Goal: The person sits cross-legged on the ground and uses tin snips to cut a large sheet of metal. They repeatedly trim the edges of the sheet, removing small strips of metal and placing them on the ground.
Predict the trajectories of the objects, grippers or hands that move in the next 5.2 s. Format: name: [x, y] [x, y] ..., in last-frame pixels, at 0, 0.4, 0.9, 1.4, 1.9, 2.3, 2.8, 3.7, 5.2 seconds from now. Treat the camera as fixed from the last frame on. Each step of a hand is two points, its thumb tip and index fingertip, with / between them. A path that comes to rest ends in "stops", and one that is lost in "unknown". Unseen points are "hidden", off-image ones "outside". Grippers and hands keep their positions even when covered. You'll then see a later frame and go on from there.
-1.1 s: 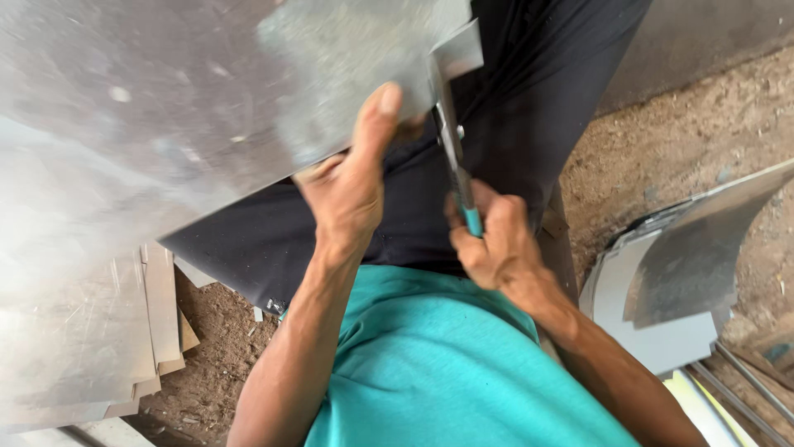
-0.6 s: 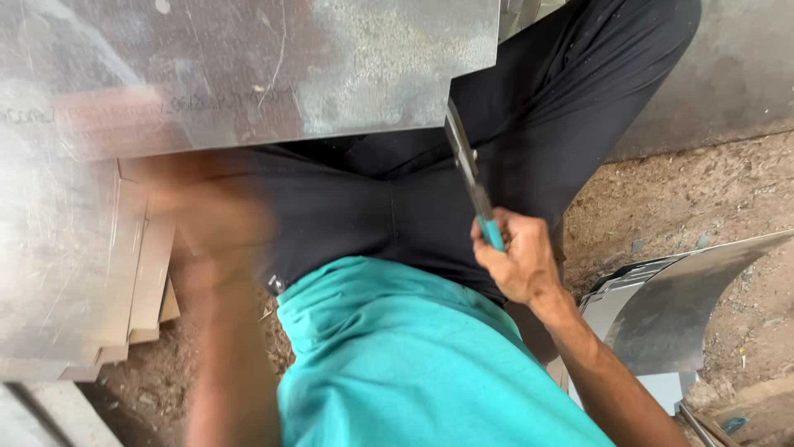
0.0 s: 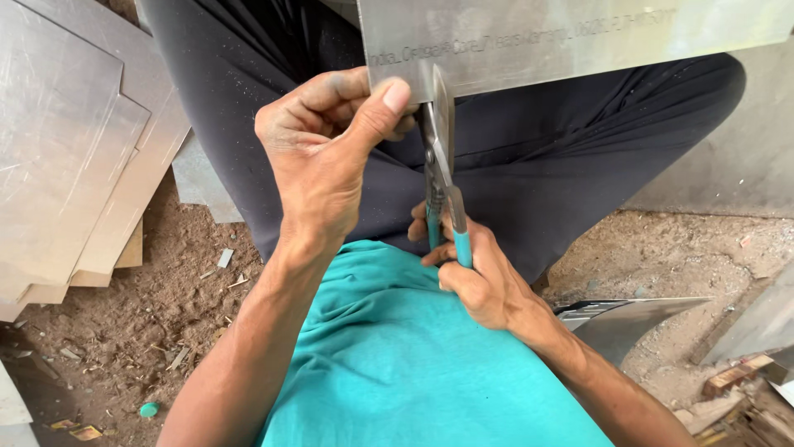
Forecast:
tin snips with teal handles: [444, 174] [444, 165] [457, 186] [527, 209] [519, 201] [508, 199] [519, 156] [457, 173] [435, 152]
large metal sheet: [558, 35] [544, 42] [520, 45] [421, 27] [397, 20] [459, 5] [271, 3] outside outside
left hand: [390, 95]/[388, 81] [389, 110]/[387, 98] outside/[372, 54] [549, 139]/[540, 128] [520, 153]/[512, 135] [534, 114]/[514, 92] [190, 31]/[186, 27] outside [354, 16]/[348, 62]
right hand: [448, 277]/[417, 218] [447, 261]/[427, 232] [481, 265]/[458, 245] [496, 286]/[485, 230] [488, 270]/[477, 247] [526, 254]/[529, 241] [495, 250]/[479, 230] [452, 247]/[448, 246] [444, 229]/[435, 223]

